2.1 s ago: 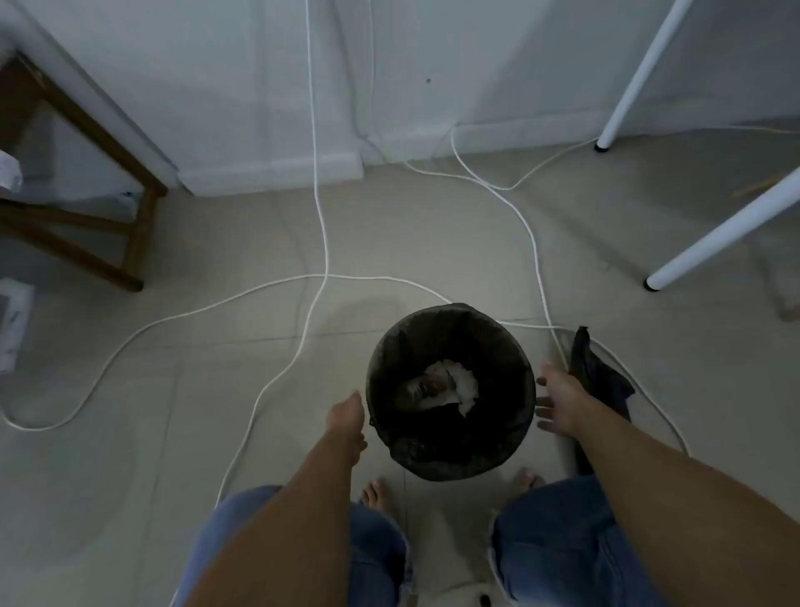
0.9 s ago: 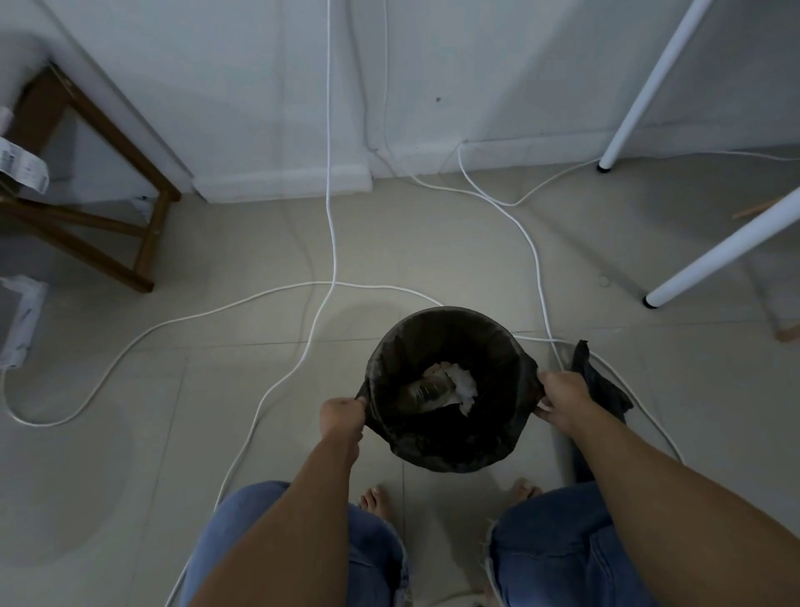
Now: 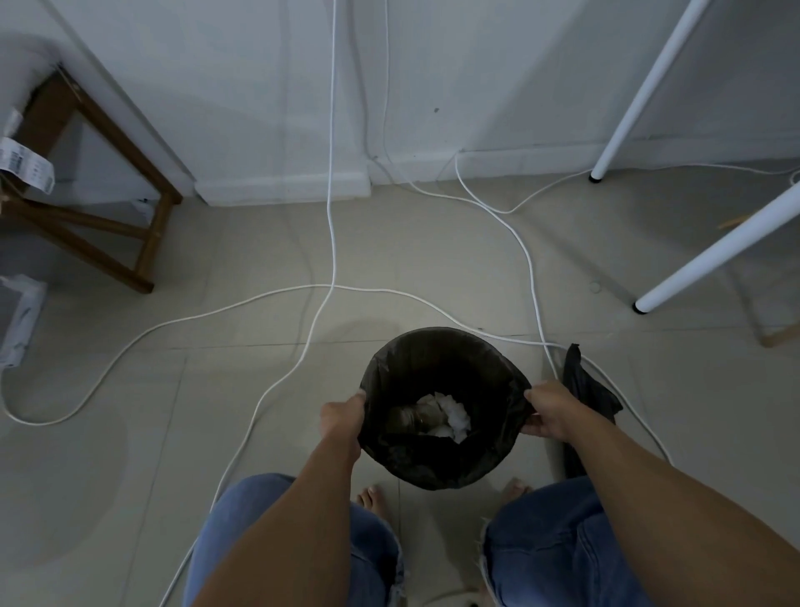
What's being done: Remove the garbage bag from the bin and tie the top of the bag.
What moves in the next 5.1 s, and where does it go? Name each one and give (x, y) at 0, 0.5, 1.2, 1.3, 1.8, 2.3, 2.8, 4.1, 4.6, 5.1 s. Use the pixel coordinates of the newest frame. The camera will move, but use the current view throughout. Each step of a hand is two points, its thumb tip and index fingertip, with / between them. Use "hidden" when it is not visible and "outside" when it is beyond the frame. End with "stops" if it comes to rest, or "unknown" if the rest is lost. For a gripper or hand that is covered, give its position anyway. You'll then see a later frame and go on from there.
black garbage bag with trash: (444, 407) (443, 395) (437, 407) (437, 408) (431, 394) (429, 389) (423, 387) (432, 401) (437, 391) (436, 414)
left hand: (366, 396)/(366, 409) (360, 394)/(369, 406) (363, 400)/(370, 402) (361, 399)/(365, 406) (345, 374)/(353, 384) (355, 369)/(349, 374) (355, 420)/(360, 421) (384, 377)/(384, 370) (400, 312)/(407, 324) (406, 344)/(420, 330)
right hand: (525, 401)/(516, 401) (525, 381)/(518, 383) (501, 407)/(502, 410) (505, 404)/(504, 408) (504, 358)/(509, 376) (501, 352)/(502, 350) (493, 335)/(503, 339) (502, 347)/(495, 337) (488, 315)/(490, 314) (458, 335)/(436, 330)

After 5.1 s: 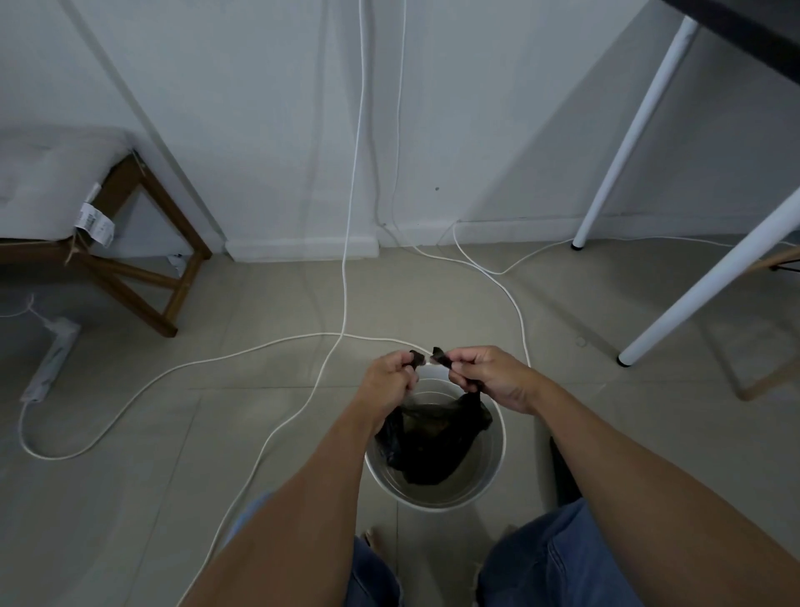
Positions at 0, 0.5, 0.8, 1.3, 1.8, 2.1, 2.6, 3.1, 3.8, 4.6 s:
black garbage bag with trash: (432, 437) (439, 446) (441, 437) (442, 433) (445, 430) (443, 435) (439, 420) (430, 386) (419, 366) (307, 346)
left hand: (407, 374)/(419, 362) (431, 383)/(429, 368) (448, 382)/(434, 348) (438, 372)/(442, 386) (454, 369)/(452, 357) (441, 362)/(438, 361) (413, 354)/(423, 353) (358, 344)/(366, 343) (341, 284)/(347, 286) (199, 267)/(193, 274)
right hand: (451, 366)/(433, 362) (438, 379)/(434, 376) (437, 368)/(449, 369) (440, 357)/(452, 362) (450, 352)/(460, 355) (444, 352)/(456, 353) (445, 344)/(458, 348) (490, 335)/(505, 337) (479, 282)/(492, 287) (359, 255)/(366, 259)

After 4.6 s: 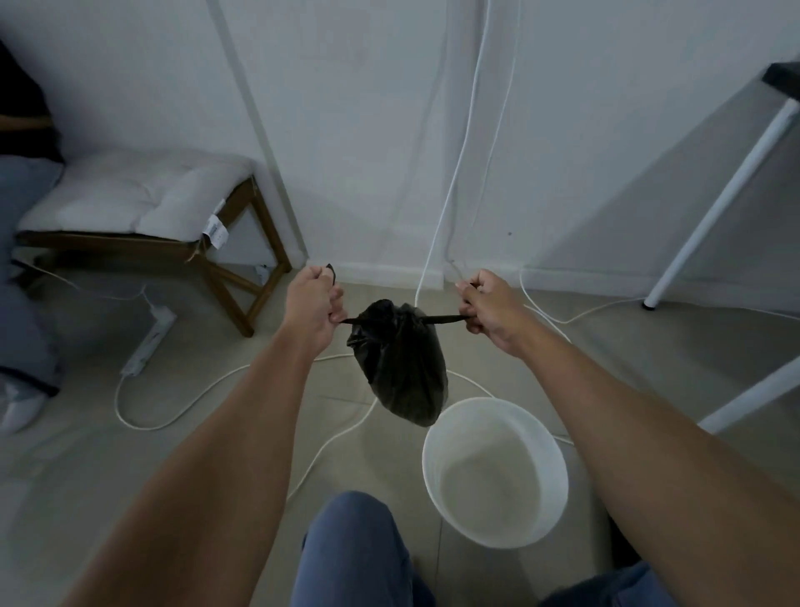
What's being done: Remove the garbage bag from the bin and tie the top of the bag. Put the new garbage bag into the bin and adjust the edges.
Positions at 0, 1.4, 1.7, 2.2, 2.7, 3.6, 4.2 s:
black garbage bag with trash: (400, 360) (356, 480) (360, 471) (365, 452) stops
empty black garbage bag: (632, 513) (632, 513) (632, 513) (632, 513) (632, 513) (656, 576) (643, 467)
left hand: (328, 279)/(327, 284) (345, 410)/(350, 413) (343, 407)/(347, 404) (409, 379)/(390, 365) (633, 445)/(607, 418) (606, 504)/(583, 492) (630, 455)/(632, 455)
right hand: (462, 287)/(470, 291) (374, 416)/(372, 413) (368, 404)/(373, 398) (465, 378)/(472, 363) (706, 465)/(717, 456) (649, 556)/(678, 564) (664, 476)/(658, 459)

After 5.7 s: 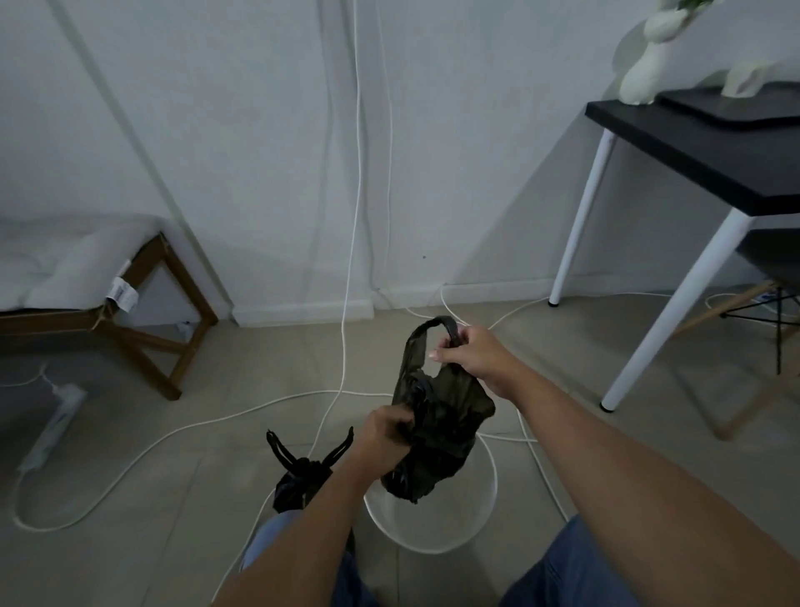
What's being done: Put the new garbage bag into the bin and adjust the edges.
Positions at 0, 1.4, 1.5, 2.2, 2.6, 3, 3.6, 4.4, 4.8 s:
empty black garbage bag: (438, 419) (423, 471) (430, 457) (425, 472) (428, 450) (432, 462) (433, 454) (433, 463) (435, 469)
left hand: (417, 443)/(420, 440) (385, 482)/(382, 450) (372, 465)/(369, 443) (380, 460)/(379, 435) (369, 450)/(370, 408) (368, 440)/(383, 433) (369, 444)/(372, 421) (365, 483)/(367, 478) (370, 496)/(368, 493)
right hand: (429, 359)/(442, 352) (493, 397)/(469, 414) (510, 394)/(483, 407) (502, 438)/(493, 392) (493, 434)/(491, 395) (497, 444)/(490, 418) (497, 458)/(492, 462) (499, 492)/(504, 464) (487, 497)/(486, 479)

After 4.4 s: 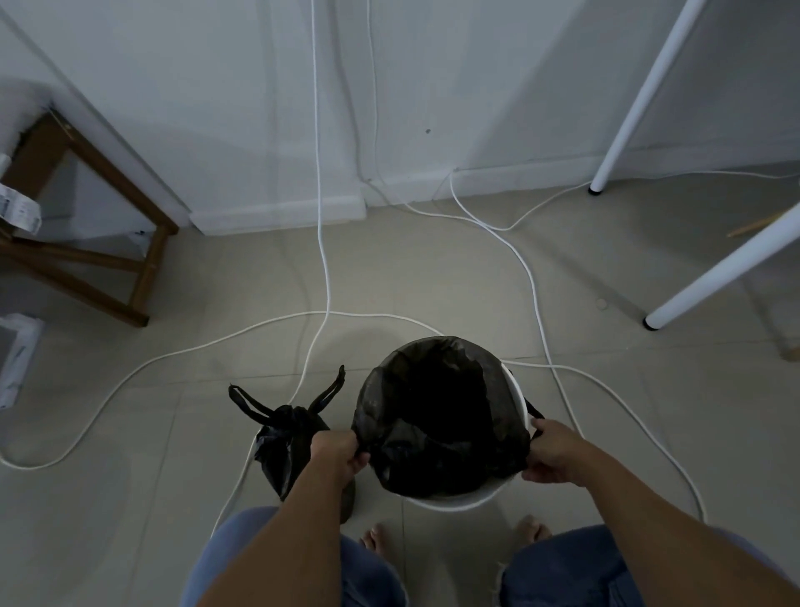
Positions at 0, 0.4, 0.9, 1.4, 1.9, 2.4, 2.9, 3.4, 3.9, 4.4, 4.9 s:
empty black garbage bag: (441, 418) (442, 423) (444, 425) (446, 430) (448, 428) (450, 431) (454, 432) (454, 429) (455, 433) (450, 432) (447, 431)
left hand: (356, 446)/(358, 441) (363, 459)/(361, 454) (360, 471)/(364, 469) (369, 490)/(372, 485) (364, 457)/(374, 472) (391, 511)/(390, 504) (393, 505)/(388, 497) (364, 394)/(377, 401) (368, 371)/(372, 388) (422, 459)/(415, 404) (432, 436)/(433, 405)
right hand: (526, 462)/(531, 418) (510, 465)/(507, 435) (529, 487)/(515, 469) (524, 482)/(511, 469) (523, 479)/(516, 473) (516, 497)/(517, 490) (525, 483)/(521, 476) (518, 384)/(519, 389) (523, 374)/(522, 384) (490, 439)/(487, 407) (470, 420)/(461, 397)

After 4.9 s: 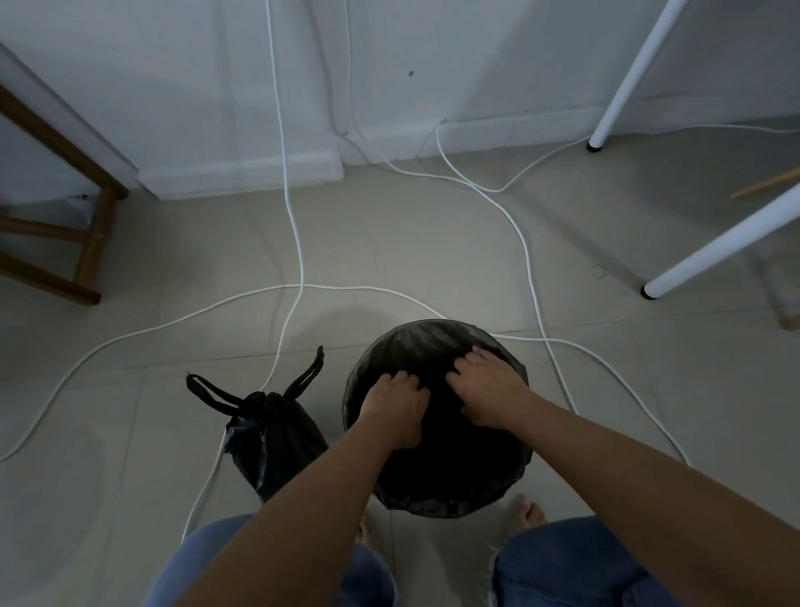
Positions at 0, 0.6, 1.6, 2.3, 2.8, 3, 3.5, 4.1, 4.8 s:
empty black garbage bag: (438, 419) (436, 415) (446, 433) (447, 426) (452, 410) (456, 402) (456, 410) (460, 452) (460, 452)
white round plastic bin: (438, 421) (438, 421) (438, 421) (447, 427) (453, 412) (458, 406) (456, 414) (460, 453) (461, 454)
left hand: (421, 425)/(421, 390) (427, 468)/(402, 420) (432, 407)/(431, 390) (379, 378)/(380, 345) (370, 405)/(367, 395) (386, 426)/(374, 415) (379, 428)/(365, 409) (401, 365)/(408, 357) (383, 378)/(377, 389)
right hand: (463, 408)/(453, 381) (483, 450)/(477, 393) (439, 402)/(439, 385) (492, 405)/(493, 357) (486, 361)/(501, 320) (507, 379)/(522, 336) (523, 395)/(528, 366) (493, 367)/(493, 363) (491, 356)/(491, 361)

